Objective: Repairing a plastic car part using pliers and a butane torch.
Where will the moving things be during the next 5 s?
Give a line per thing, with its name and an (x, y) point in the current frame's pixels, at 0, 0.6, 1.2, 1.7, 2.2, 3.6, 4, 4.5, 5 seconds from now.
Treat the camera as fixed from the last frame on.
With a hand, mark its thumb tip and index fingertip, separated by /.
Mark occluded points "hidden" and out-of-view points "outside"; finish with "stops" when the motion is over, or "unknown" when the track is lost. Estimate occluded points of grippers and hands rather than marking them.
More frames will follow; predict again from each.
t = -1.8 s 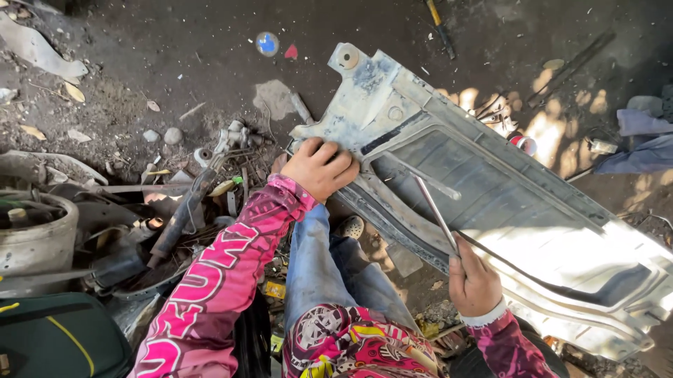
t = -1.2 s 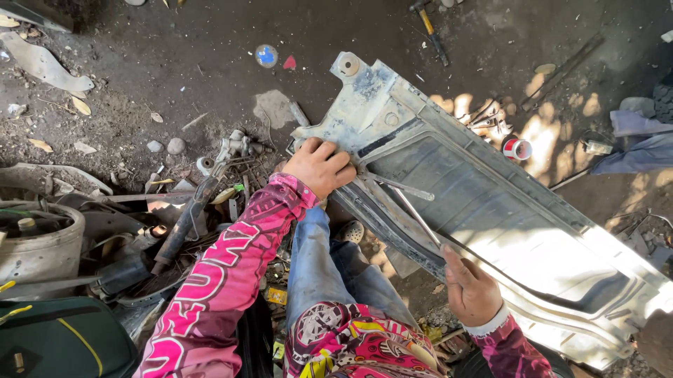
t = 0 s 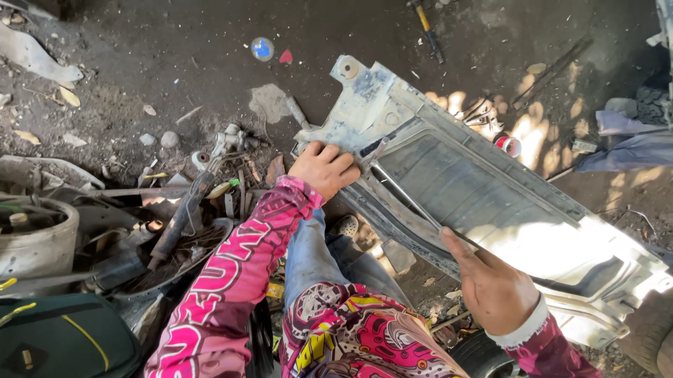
long dusty gray car panel: (473, 202) (474, 203) (485, 201) (480, 189) (483, 176) (491, 199) (492, 199) (487, 196) (481, 195)
metal T-handle socket wrench: (408, 196) (435, 190) (423, 182) (429, 179) (429, 175) (420, 205) (422, 203) (419, 198) (457, 202)
left hand: (345, 175)/(354, 168) (347, 175)/(355, 169) (350, 174)/(357, 167) (350, 170)/(357, 160) (350, 167)/(357, 155) (349, 171)/(361, 164) stops
right hand: (465, 270)/(449, 229) (443, 238)/(448, 231) (412, 243)/(435, 217) (419, 236)/(442, 215) (419, 233)/(445, 217) (414, 242)/(441, 232) (415, 240)/(440, 229) (414, 242)/(437, 230) (467, 258)/(472, 233)

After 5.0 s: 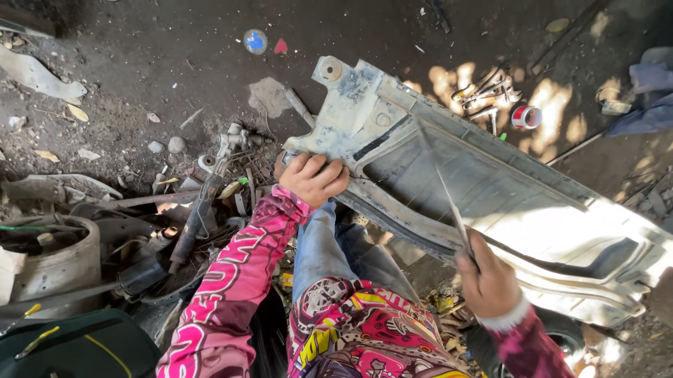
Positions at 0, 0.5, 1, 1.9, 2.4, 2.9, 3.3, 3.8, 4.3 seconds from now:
long dusty gray car panel: (473, 193) (458, 202) (450, 202) (451, 196) (455, 195) (456, 197) (456, 197) (455, 191) (452, 190)
metal T-handle socket wrench: (450, 200) (399, 211) (398, 214) (401, 209) (409, 217) (406, 212) (408, 205) (418, 221) (404, 201)
right hand: (463, 257)/(467, 231) (452, 293)/(434, 246) (455, 290)/(434, 247) (449, 289)/(435, 248) (447, 287)/(437, 254) (443, 279)/(434, 246) (444, 267)/(436, 237) (443, 273)/(438, 251) (437, 268)/(430, 238)

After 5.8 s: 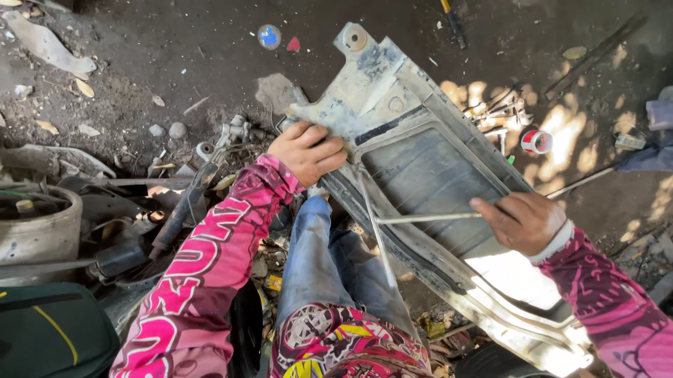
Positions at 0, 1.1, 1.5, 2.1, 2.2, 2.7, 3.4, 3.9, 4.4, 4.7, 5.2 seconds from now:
long dusty gray car panel: (442, 200) (447, 199) (453, 197) (460, 211) (466, 215) (484, 238) (493, 237) (481, 225) (488, 253) stops
metal T-handle socket wrench: (426, 218) (439, 231) (538, 164) (469, 134) (472, 135) (470, 156) (476, 147) (462, 133) (473, 176) (464, 168) (469, 180)
left hand: (326, 160)/(343, 150) (326, 161)/(345, 152) (328, 163)/(347, 152) (334, 165)/(353, 153) (334, 166)/(354, 154) (324, 185)/(347, 172) (322, 197)/(349, 175) (322, 193)/(344, 174) (349, 240)/(361, 223) (351, 243)/(363, 228) (363, 251)/(375, 236)
right hand: (498, 211)/(473, 198) (477, 245)/(469, 224) (502, 213)/(517, 208) (493, 177)/(505, 162) (495, 181)/(505, 167) (509, 219)/(532, 202) (511, 199)/(530, 182) (507, 187)/(528, 171) (518, 221)/(537, 210) (512, 213)/(527, 206) (512, 213)/(524, 206)

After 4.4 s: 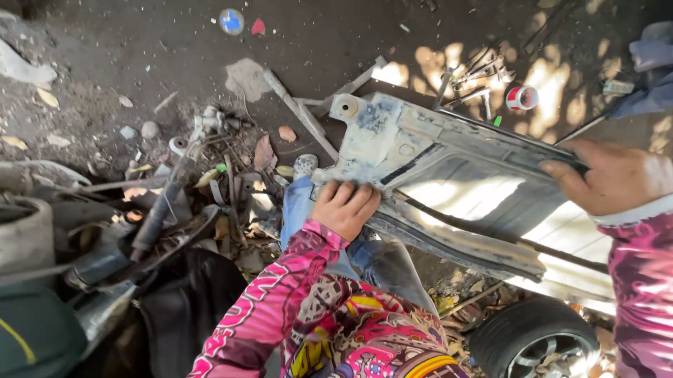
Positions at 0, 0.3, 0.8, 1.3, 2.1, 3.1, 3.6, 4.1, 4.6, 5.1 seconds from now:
long dusty gray car panel: (515, 200) (512, 200) (513, 203) (506, 196) (533, 220) (540, 221) (541, 219) (534, 220) (527, 213) (526, 216)
metal T-handle socket wrench: (486, 125) (474, 119) (482, 131) (476, 130) (461, 243) (441, 258) (456, 275) (439, 244) (430, 244) (441, 253)
left hand: (366, 210)/(376, 190) (368, 215)/(378, 197) (381, 222)/(392, 204) (381, 218)/(388, 202) (378, 220)/(389, 206) (376, 218)/(390, 204) (375, 217)/(388, 203) (375, 216)/(387, 203) (370, 216)/(383, 203) (371, 212)/(382, 201)
right hand: (541, 162)/(560, 148) (533, 157)/(546, 149) (532, 157)/(544, 148) (525, 159)/(541, 137) (484, 291)/(487, 266) (447, 303)/(450, 283) (463, 309)/(472, 293) (462, 299)/(461, 269) (461, 296)/(461, 269) (467, 298)/(469, 279)

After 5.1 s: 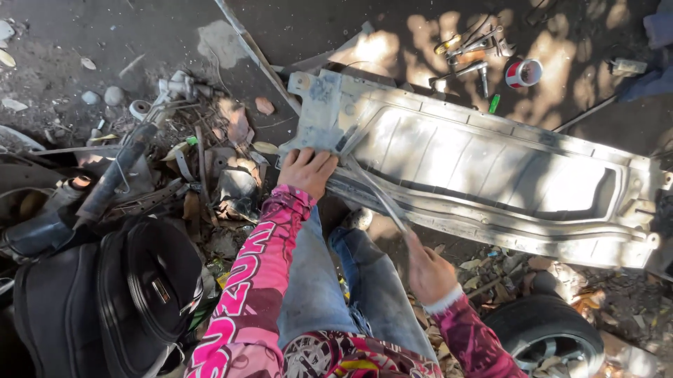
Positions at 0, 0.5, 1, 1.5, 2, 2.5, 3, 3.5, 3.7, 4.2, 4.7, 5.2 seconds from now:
long dusty gray car panel: (475, 170) (490, 155) (495, 142) (513, 125) (508, 95) (553, 38) outside outside outside outside hidden outside
metal T-handle socket wrench: (391, 211) (516, 249) hidden hidden hidden hidden hidden hidden hidden hidden hidden outside
left hand: (323, 171)/(334, 158) (327, 169)/(340, 151) (335, 160)/(346, 142) (331, 164)/(342, 142) (307, 171)/(315, 139) (365, 147)/(352, 78) (401, 133)/(404, 106) (539, 258)/(563, 191) (622, 314)/(657, 226) outside unknown
right hand: (418, 257)/(417, 234) (462, 233)/(443, 227) (475, 208)/(454, 191) (477, 185)/(465, 171) (465, 172)/(455, 155) (539, 113)/(548, 93) outside outside outside outside outside outside

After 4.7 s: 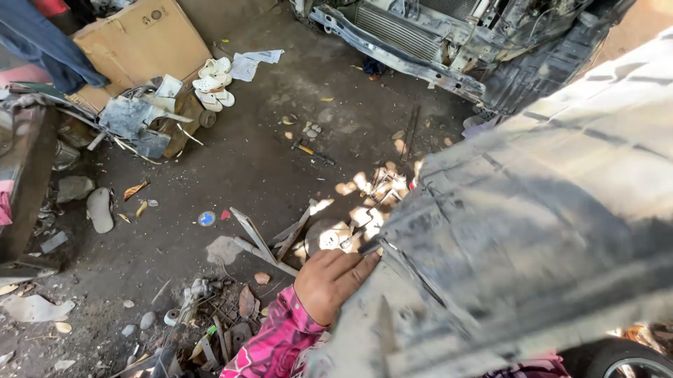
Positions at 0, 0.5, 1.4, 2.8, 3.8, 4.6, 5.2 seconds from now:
long dusty gray car panel: (547, 220) (517, 292) (491, 331) (396, 311) (342, 295) stops
metal T-handle socket wrench: hidden (589, 167) hidden (452, 274) (341, 240) (346, 239) (348, 238)
left hand: (355, 286)/(375, 255) (346, 292)/(362, 276) (399, 330)/(409, 293) (354, 323)/(357, 316) (331, 296)/(326, 284) (336, 294)/(329, 283) (336, 291)/(328, 277)
right hand: (565, 169)/(573, 182) (484, 195)/(483, 201) (464, 285)/(457, 285) (436, 322)/(437, 311) (344, 292)/(356, 273) stops

